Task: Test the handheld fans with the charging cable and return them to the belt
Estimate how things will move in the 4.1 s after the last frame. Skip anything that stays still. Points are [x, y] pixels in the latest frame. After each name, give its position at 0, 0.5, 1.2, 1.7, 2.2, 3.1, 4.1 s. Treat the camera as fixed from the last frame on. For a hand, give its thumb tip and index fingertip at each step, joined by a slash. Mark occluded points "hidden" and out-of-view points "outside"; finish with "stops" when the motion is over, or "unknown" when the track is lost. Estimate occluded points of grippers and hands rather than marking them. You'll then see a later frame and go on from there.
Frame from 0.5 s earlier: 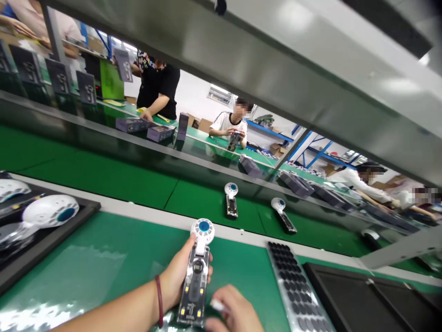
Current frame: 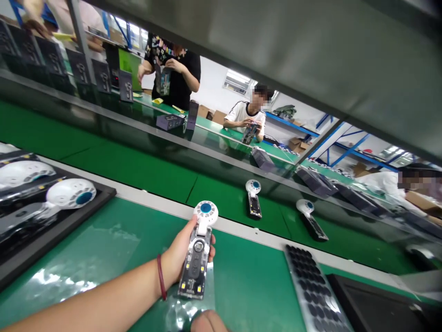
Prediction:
handheld fan with white head: [199, 249] [207, 256] [208, 257] [207, 258] [209, 259] [216, 261] [218, 255]
white charging cable: hidden hidden [221, 259] [219, 269] [230, 263] [244, 261] [229, 265]
left hand: [198, 217]/[212, 236] [209, 221]/[218, 241] [211, 224]/[218, 233] [211, 224]/[215, 236] [213, 224]/[219, 236] [222, 249]/[221, 232] [216, 236]/[221, 223]

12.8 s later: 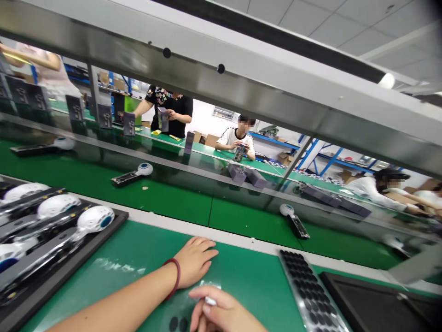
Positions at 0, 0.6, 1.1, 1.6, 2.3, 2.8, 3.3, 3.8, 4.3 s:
handheld fan with white head: [133, 174] [133, 174] [133, 174] [133, 174] [133, 174] [174, 186] [200, 208] [212, 247] [211, 246]
white charging cable: [211, 302] [220, 287] [219, 286] [209, 320] [211, 260] [215, 249] [219, 241] [218, 249] [215, 253]
round black sticker: hidden hidden hidden outside [196, 254] [203, 248] [210, 242] hidden hidden
left hand: [208, 261]/[219, 254] [207, 264]/[206, 263] unknown
right hand: [205, 301]/[191, 292] [212, 286]/[205, 277] [211, 289]/[204, 280] [191, 324]/[182, 319] [196, 255]/[197, 258] unknown

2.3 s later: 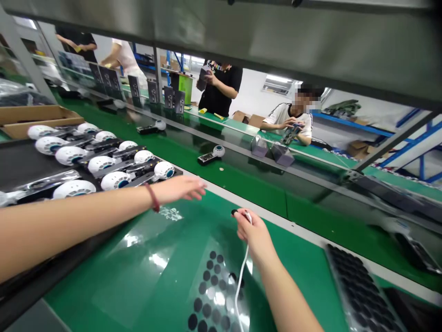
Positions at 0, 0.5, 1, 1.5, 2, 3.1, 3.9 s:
handheld fan with white head: [211, 155] [218, 156] [242, 177] [250, 211] [248, 211] [247, 212] [245, 205]
white charging cable: [249, 220] [253, 215] [257, 210] [256, 214] [252, 217] [259, 252] [256, 223]
round black sticker: [235, 212] [242, 210] [247, 208] hidden hidden hidden hidden
left hand: [204, 182]/[207, 187] [216, 156]/[214, 155] [245, 183]/[243, 185] [251, 232]/[241, 213] [250, 231]/[241, 216] [248, 231]/[240, 215] [241, 208]/[243, 211]

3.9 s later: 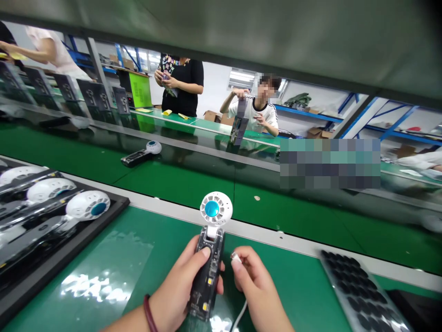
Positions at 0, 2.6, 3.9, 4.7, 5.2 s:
handheld fan with white head: [210, 254] [215, 200] [229, 248] [216, 242] [216, 247]
handheld fan with white head: [142, 153] [219, 199] [235, 249] [220, 242] [220, 247]
white charging cable: [236, 262] [237, 270] [239, 258] [250, 251] [232, 262]
left hand: [211, 247]/[215, 249] [216, 209]/[213, 206] [228, 276]/[223, 240] [216, 250]/[215, 237] [215, 242]/[219, 248]
right hand: [234, 260]/[231, 265] [225, 270]/[223, 268] [237, 259]/[227, 257] [245, 248]/[245, 257] [234, 261]/[229, 277]

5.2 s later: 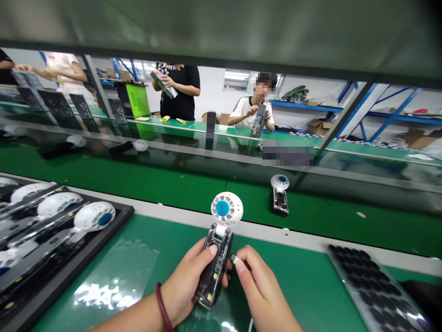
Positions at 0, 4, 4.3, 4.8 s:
handheld fan with white head: [218, 249] [372, 212] stops
handheld fan with white head: [218, 249] [250, 189] stops
handheld fan with white head: [129, 147] [199, 254] [204, 253] [208, 254]
white charging cable: [237, 263] [251, 265] [233, 254] [228, 251]
left hand: [219, 244]/[223, 250] [198, 222]/[217, 248] [204, 226]/[220, 253] [215, 231]/[225, 249]
right hand: [238, 261]/[234, 278] [231, 262]/[237, 265] [221, 255]/[220, 259] [221, 254]/[218, 259]

